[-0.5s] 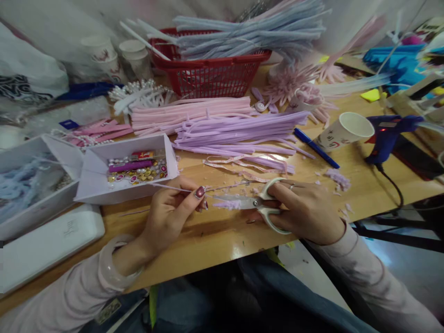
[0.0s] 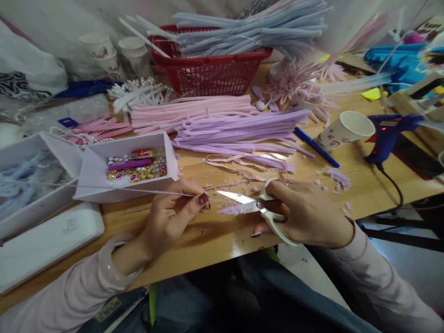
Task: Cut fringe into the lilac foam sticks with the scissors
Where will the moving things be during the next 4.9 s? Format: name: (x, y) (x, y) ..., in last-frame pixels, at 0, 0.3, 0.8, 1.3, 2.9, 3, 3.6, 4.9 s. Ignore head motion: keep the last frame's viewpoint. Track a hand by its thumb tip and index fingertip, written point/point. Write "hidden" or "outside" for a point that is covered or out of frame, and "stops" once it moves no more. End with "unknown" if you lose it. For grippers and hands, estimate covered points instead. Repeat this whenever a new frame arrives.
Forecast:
white-handled scissors: (258, 204) (256, 206) (257, 207) (269, 195) hidden (293, 176) (297, 175) (297, 175)
thin trimmed lilac stick: (142, 190) (135, 193) (125, 195) (131, 190) (109, 186) (89, 198) (83, 207) (74, 205)
thin trimmed lilac stick: (216, 188) (216, 188) (216, 188) (216, 188) (216, 188) (216, 188) (186, 186) (307, 23)
left hand: (202, 196)/(205, 205) (205, 197)/(208, 206) (205, 196)/(208, 205) (202, 193)/(204, 202) (138, 191)/(156, 191) (111, 202)/(137, 203) (118, 208)/(140, 204) (87, 208)/(132, 185)
right hand: (254, 220)/(270, 204) (256, 220)/(271, 207) (256, 216)/(274, 210) (269, 202)/(285, 200) unknown

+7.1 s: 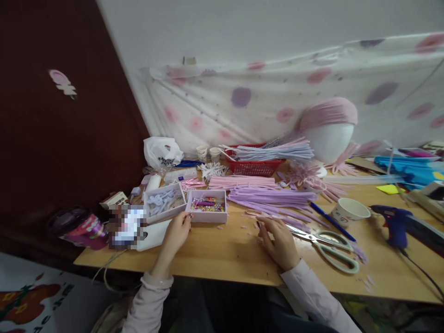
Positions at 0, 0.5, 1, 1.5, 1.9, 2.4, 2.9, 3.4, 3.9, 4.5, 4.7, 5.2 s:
thin trimmed lilac stick: (188, 205) (185, 220) (186, 222) (187, 224) stops
thin trimmed lilac stick: (189, 205) (187, 221) (187, 223) (188, 226) stops
fuzzy lilac foam stick: hidden hidden hidden (272, 188) (278, 176) (282, 249) (276, 242) (270, 235) (252, 203) (247, 208) (234, 195) (227, 208)
left hand: (193, 215)/(194, 218) (182, 217)/(183, 215) (235, 200)/(233, 206) (243, 178)/(243, 181) (237, 191)/(243, 188) (248, 277)/(250, 295) (190, 242)/(192, 253) (271, 229)/(269, 233) (245, 195)/(242, 199) (257, 210)/(255, 220) (258, 214)/(256, 225) (257, 217)/(256, 227)
right hand: (261, 227)/(255, 220) (279, 227)/(282, 211) (298, 235)/(294, 232) (290, 234)/(286, 231) (289, 229)/(282, 234) (293, 227)/(289, 248) (348, 223)/(340, 248) (304, 234)/(297, 256) (333, 250)/(330, 248) (261, 222)/(257, 221) (261, 225)/(258, 227) (269, 225)/(267, 230)

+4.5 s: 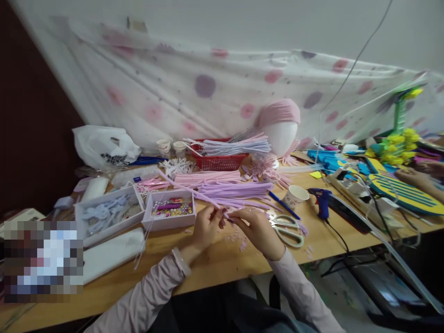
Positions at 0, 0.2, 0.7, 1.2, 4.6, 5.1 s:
fuzzy lilac foam stick: (215, 205) (201, 193) (193, 208) (200, 205) (219, 212) (219, 215)
right hand: (229, 218)/(225, 217) (229, 221)/(226, 224) (236, 219)/(234, 225) (243, 221)/(242, 227) (257, 232)/(251, 233) (255, 233)/(249, 234)

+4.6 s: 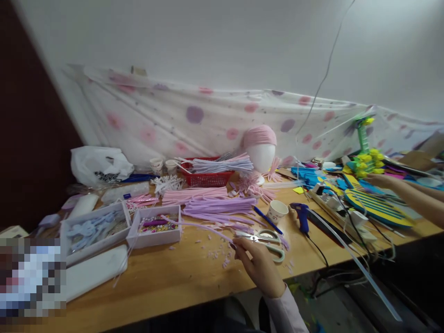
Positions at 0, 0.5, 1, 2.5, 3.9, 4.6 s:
white-handled scissors: (257, 239) (257, 239) (257, 239) hidden (233, 256) (234, 257)
fuzzy lilac foam stick: (203, 227) (202, 229) (210, 225) (165, 236) (192, 211) (191, 208)

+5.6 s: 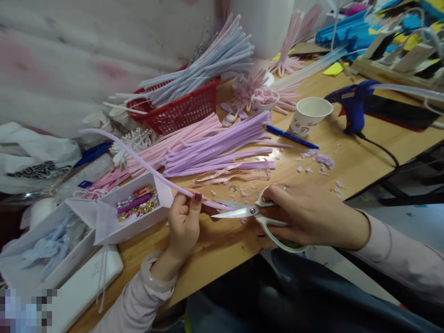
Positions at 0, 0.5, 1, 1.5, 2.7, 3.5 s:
white-handled scissors: (253, 211) (255, 210) (260, 204) (267, 206) (271, 210) (274, 205)
fuzzy lilac foam stick: (154, 172) (156, 173) (148, 172) (133, 209) (146, 197) (152, 200)
left hand: (200, 193)/(199, 199) (200, 192)/(199, 197) (199, 191)/(198, 197) (211, 196)/(211, 199) (215, 200)/(213, 201) (216, 197)/(216, 202)
right hand: (263, 221)/(271, 209) (266, 221)/(275, 212) (271, 213)/(284, 207) (274, 222)/(289, 206) (282, 219)/(295, 212) (280, 216)/(295, 209)

